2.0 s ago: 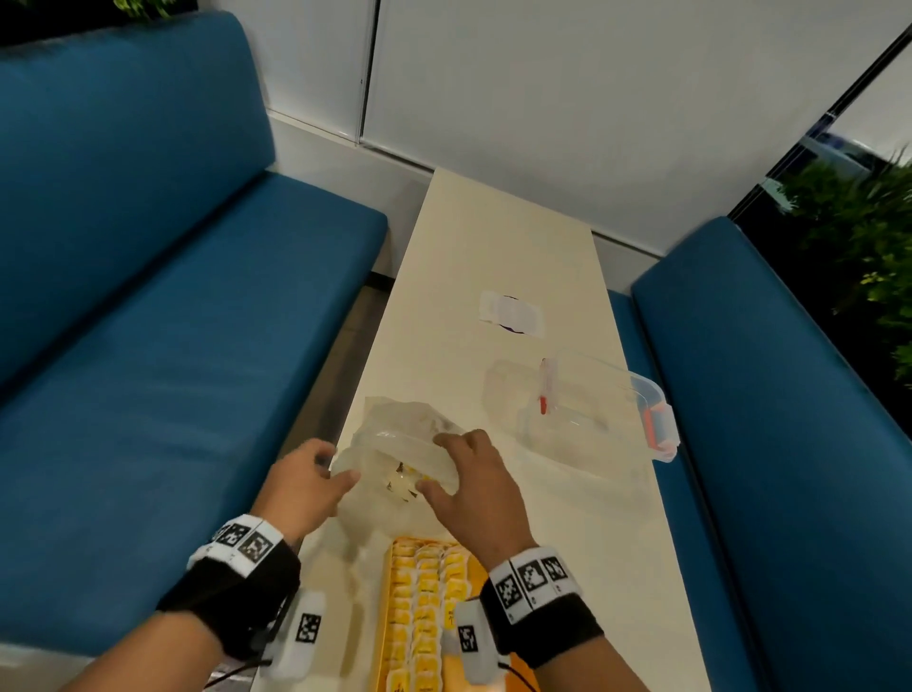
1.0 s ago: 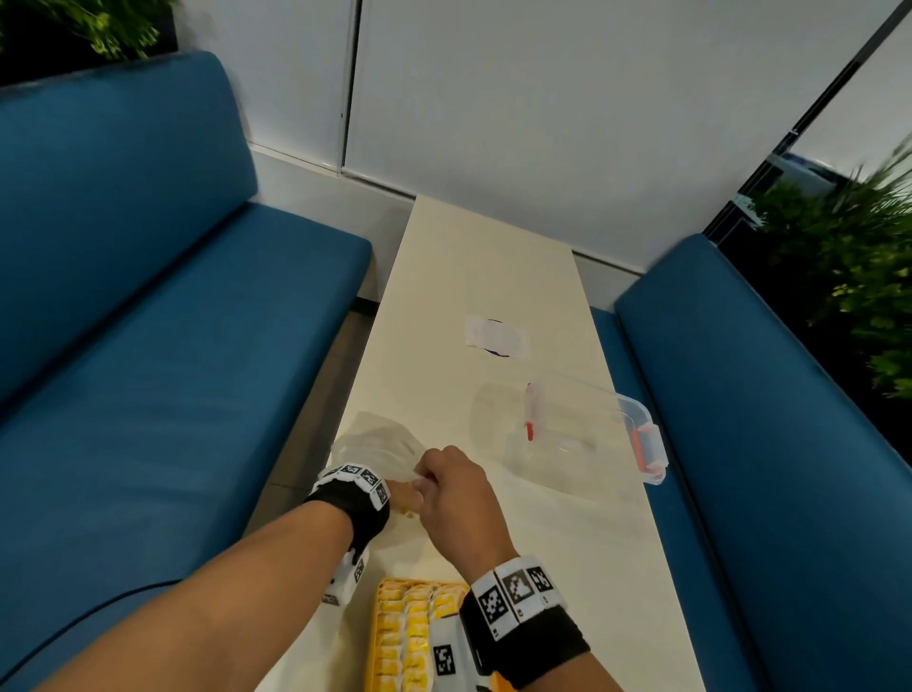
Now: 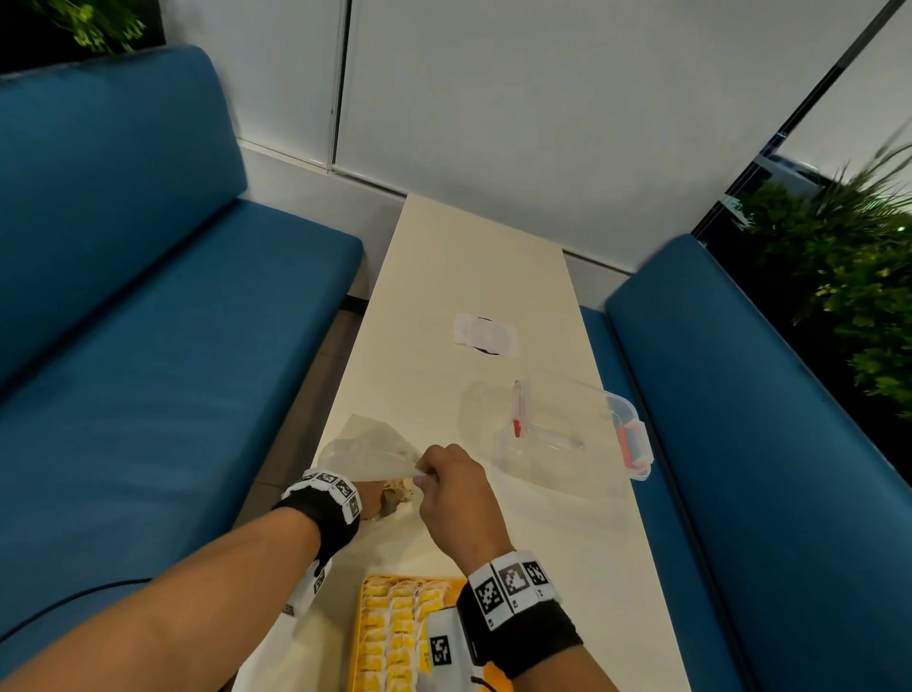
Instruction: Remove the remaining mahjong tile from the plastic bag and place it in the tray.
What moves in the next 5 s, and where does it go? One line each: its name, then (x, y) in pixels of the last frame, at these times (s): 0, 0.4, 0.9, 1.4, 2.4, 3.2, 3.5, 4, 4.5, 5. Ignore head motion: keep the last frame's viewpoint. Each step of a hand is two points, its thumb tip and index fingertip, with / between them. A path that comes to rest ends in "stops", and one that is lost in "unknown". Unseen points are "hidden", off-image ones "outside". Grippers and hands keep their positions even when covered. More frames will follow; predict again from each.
translucent plastic bag: (370, 457) (382, 450) (393, 453) (370, 504) stops
bunch of yellow-and-white packets: (395, 495) (413, 483) (409, 480) (373, 539) (370, 614) (348, 623) (353, 632) (358, 636) (359, 634) (368, 631)
white packet with yellow label: hidden hidden hidden hidden (418, 663) (444, 665) outside outside (428, 687) outside
left hand: (395, 487)/(393, 490) (403, 475)/(393, 474) (392, 482)/(424, 456) (376, 557)/(400, 522) (370, 633)/(392, 604) (354, 654)/(372, 607) (368, 659)/(384, 610) (370, 674)/(389, 615) (371, 669)/(393, 609) (380, 654)/(400, 611)
right hand: (422, 470)/(417, 475) (446, 454)/(442, 459) (460, 449)/(456, 455) (448, 490)/(446, 470) (425, 638)/(425, 606) (464, 651)/(470, 645) (461, 674)/(461, 669) outside/(440, 682) (436, 680)/(433, 665) (436, 605)/(436, 569)

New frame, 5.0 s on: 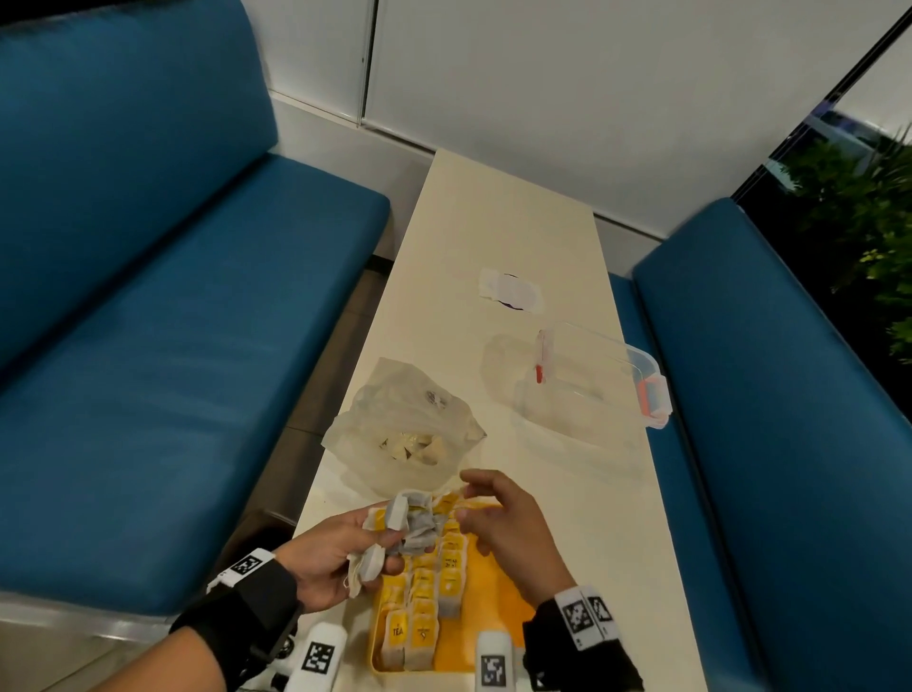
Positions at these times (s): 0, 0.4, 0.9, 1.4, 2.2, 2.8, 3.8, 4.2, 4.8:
bunch of yellow-and-white packets: (399, 529) (394, 516) (394, 532) (389, 529) (390, 532) (396, 534) (395, 510) (398, 504) (400, 504)
white packet with yellow label: hidden (446, 495) (481, 490) (476, 553) (450, 610) stops
left hand: (410, 544)/(427, 518) (405, 533)/(424, 509) (407, 550)/(427, 518) (404, 539)/(423, 512) (407, 552)/(425, 516) (417, 543)/(430, 522) (426, 503)/(434, 498) (429, 494)/(435, 486) (431, 490)/(441, 485)
right hand: (459, 514)/(460, 484) (463, 493)/(466, 493) (489, 490)/(490, 491) (490, 542)/(492, 543) (457, 615)/(453, 600) (460, 546)/(450, 510) (441, 518)/(451, 503) (430, 516)/(433, 504) (432, 520)/(433, 498)

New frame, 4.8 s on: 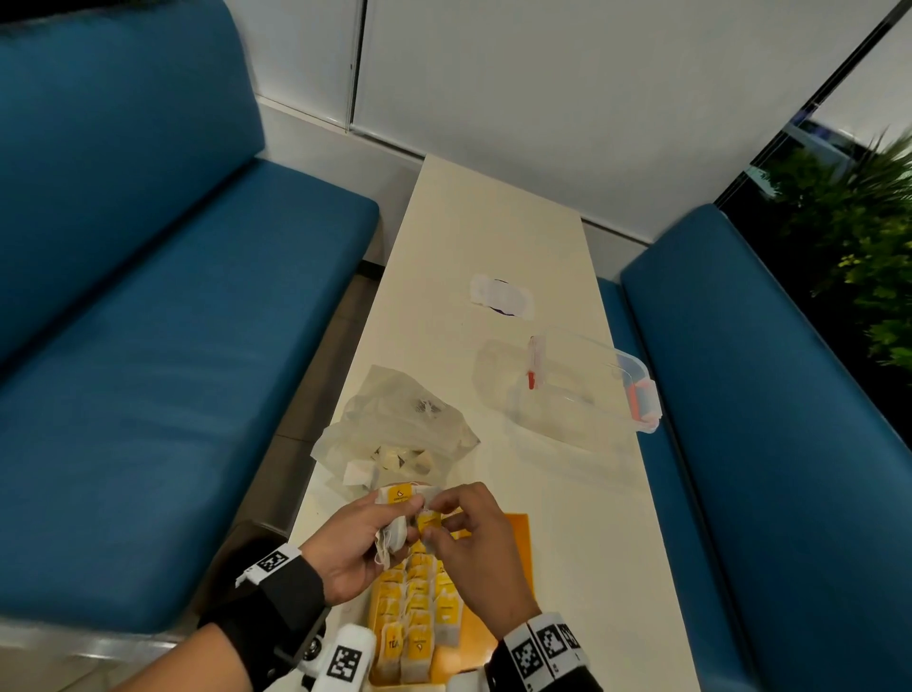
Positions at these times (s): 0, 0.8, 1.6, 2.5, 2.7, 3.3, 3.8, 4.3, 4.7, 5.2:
bunch of yellow-and-white packets: (395, 515) (374, 509) (388, 537) (392, 544) (390, 546) (394, 544) (403, 545) (404, 534) stops
white packet with yellow label: (429, 522) (471, 557) (448, 643) (445, 628) stops
white packet with yellow label: hidden hidden hidden hidden hidden hidden (446, 539) (446, 519) (445, 522) (445, 533)
left hand: (426, 500)/(435, 494) (394, 499)/(404, 486) (408, 532)/(415, 514) (410, 542)/(416, 525) (410, 544)/(417, 527) (415, 544)/(421, 531) (430, 543)/(439, 533) (432, 532)/(435, 529) (439, 533)/(442, 529) (443, 542)/(444, 525)
right hand: (427, 531)/(428, 509) (482, 548)/(492, 543) (459, 637)/(453, 624) (449, 619)/(455, 611) (445, 616)/(453, 607) (446, 580)/(453, 540) (444, 541)/(449, 524) (463, 524)/(453, 508) (438, 532)/(447, 517) (449, 525)/(455, 532)

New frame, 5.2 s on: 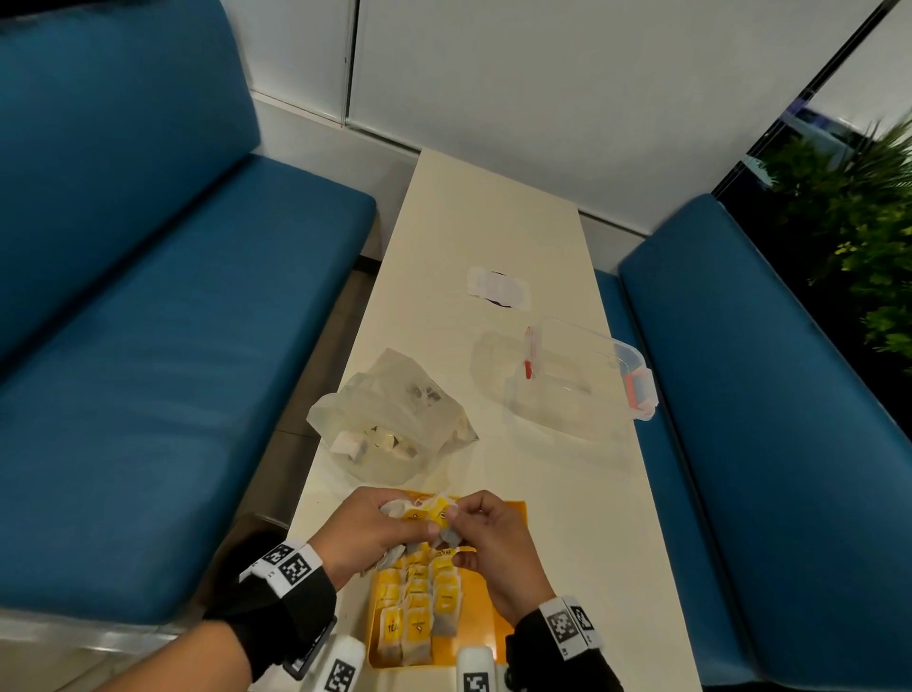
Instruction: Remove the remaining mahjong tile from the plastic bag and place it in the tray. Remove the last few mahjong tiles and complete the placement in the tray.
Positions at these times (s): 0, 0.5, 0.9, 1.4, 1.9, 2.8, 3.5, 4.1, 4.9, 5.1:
bunch of yellow-and-white packets: (408, 515) (398, 524) (394, 533) (399, 543) (400, 559) (397, 556) (408, 538) (370, 561) stops
white packet with yellow label: (443, 518) (436, 537) (448, 545) (470, 586) (451, 630) (446, 620) (446, 630) hidden hidden hidden
white packet with yellow label: hidden hidden hidden hidden hidden hidden (447, 555) (447, 645) (440, 648) (437, 648)
left hand: (440, 526)/(442, 511) (425, 545)/(423, 538) (415, 556)/(398, 552) (417, 563)/(410, 556) (418, 576)/(401, 575) (416, 576)/(403, 566) (438, 569)/(423, 559) (401, 587)/(404, 562) (392, 600)/(398, 567) (393, 601)/(398, 569)
right hand: (446, 510)/(452, 518) (440, 525)/(449, 525) (452, 530)/(446, 529) (484, 581)/(486, 579) (472, 630)/(464, 616) (463, 596)/(461, 587) (454, 549)/(459, 549) (459, 637)/(458, 629) (437, 657)/(453, 627) (428, 655)/(448, 625)

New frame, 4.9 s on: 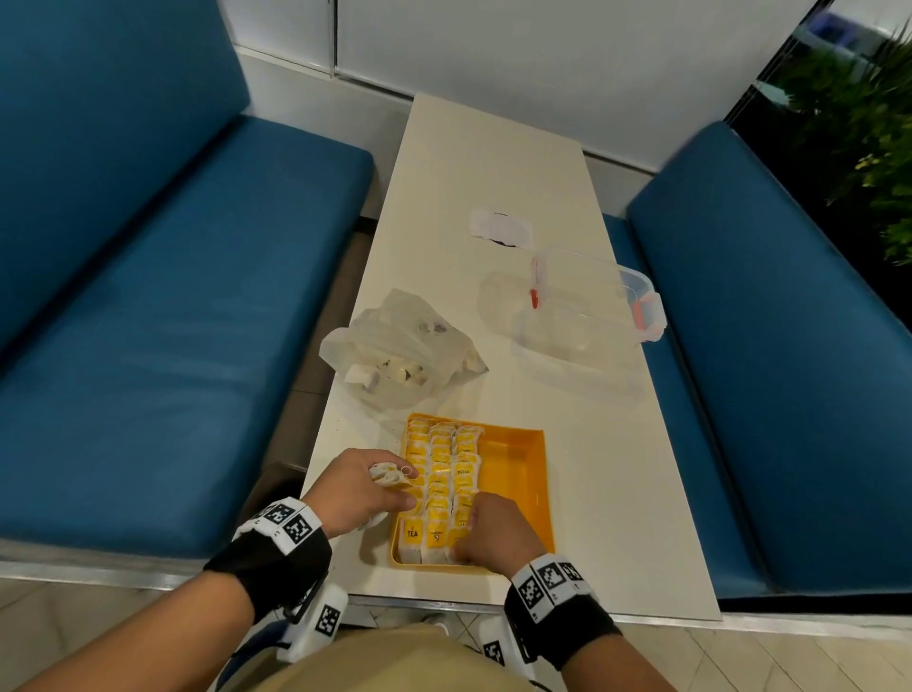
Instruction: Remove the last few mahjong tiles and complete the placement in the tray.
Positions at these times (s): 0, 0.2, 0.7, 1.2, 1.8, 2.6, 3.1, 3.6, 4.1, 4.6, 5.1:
bunch of yellow-and-white packets: (386, 477) (386, 476) (412, 452) (416, 432) (415, 419) (394, 431) (382, 441) (387, 444) (387, 447) (377, 435) (409, 452)
white packet with yellow label: hidden hidden hidden (457, 422) (451, 399) (491, 391) (499, 454) (485, 441) (485, 441) (488, 440) hidden
left hand: (413, 506)/(416, 478) (414, 507)/(417, 479) (443, 494)/(444, 470) (456, 437)/(457, 434) (442, 399)/(437, 411) (422, 417)/(422, 429) (408, 430)/(393, 453) (413, 455)/(419, 447) (415, 456)/(419, 443) (410, 429)/(403, 440) (433, 413)/(441, 427)
right hand: (459, 556)/(472, 529) (450, 555)/(467, 529) (439, 457)/(431, 426) (462, 433)/(462, 408) (460, 408)/(453, 401) (503, 404)/(507, 403) (512, 439)/(501, 441) (486, 436)/(495, 441) (488, 440)/(497, 429) (487, 435)/(492, 419) (408, 458)/(398, 432)

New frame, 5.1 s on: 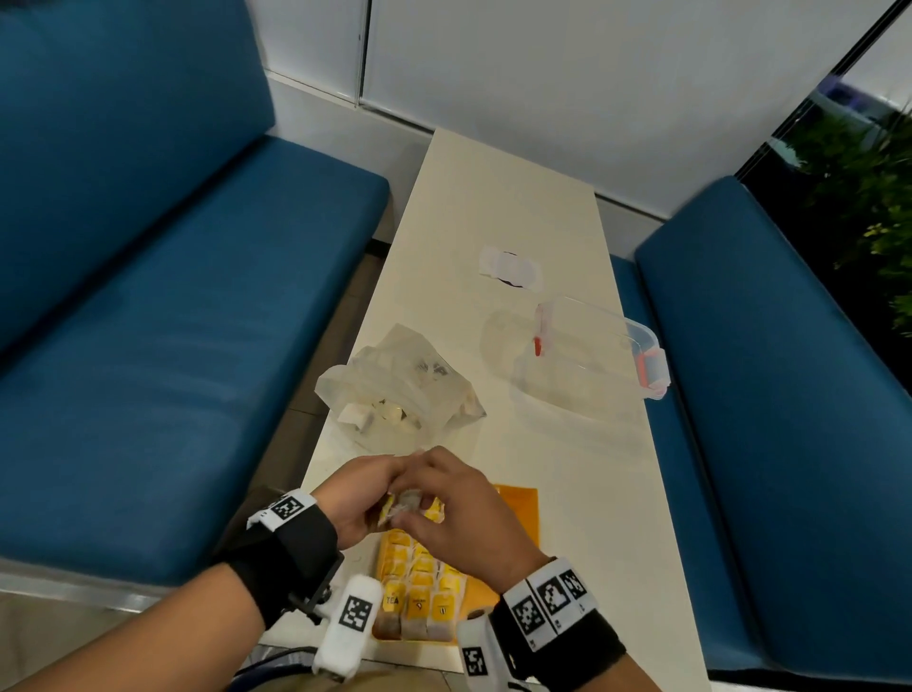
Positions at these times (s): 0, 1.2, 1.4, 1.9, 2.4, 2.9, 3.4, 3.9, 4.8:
bunch of yellow-and-white packets: (398, 507) (404, 457) (414, 458) (422, 470) (370, 491) (373, 505) (373, 507) (361, 501) (358, 505)
white packet with yellow label: (408, 504) (441, 471) (452, 475) (464, 472) (499, 519) (481, 509) stops
left hand: (425, 465)/(432, 481) (446, 468)/(438, 468) (455, 468)/(441, 466) (462, 490)/(457, 478) (408, 508)/(388, 485) (401, 522)/(389, 486) (401, 525)/(390, 491) (402, 506)/(388, 503) (381, 504)/(393, 501)
right hand: (395, 517)/(387, 489) (451, 481)/(457, 474) (461, 482)/(464, 455) (466, 478)/(469, 479) (517, 519)/(510, 516) (497, 512)/(491, 506) (477, 519)/(487, 510) (492, 526)/(489, 514) (438, 575)/(426, 550)

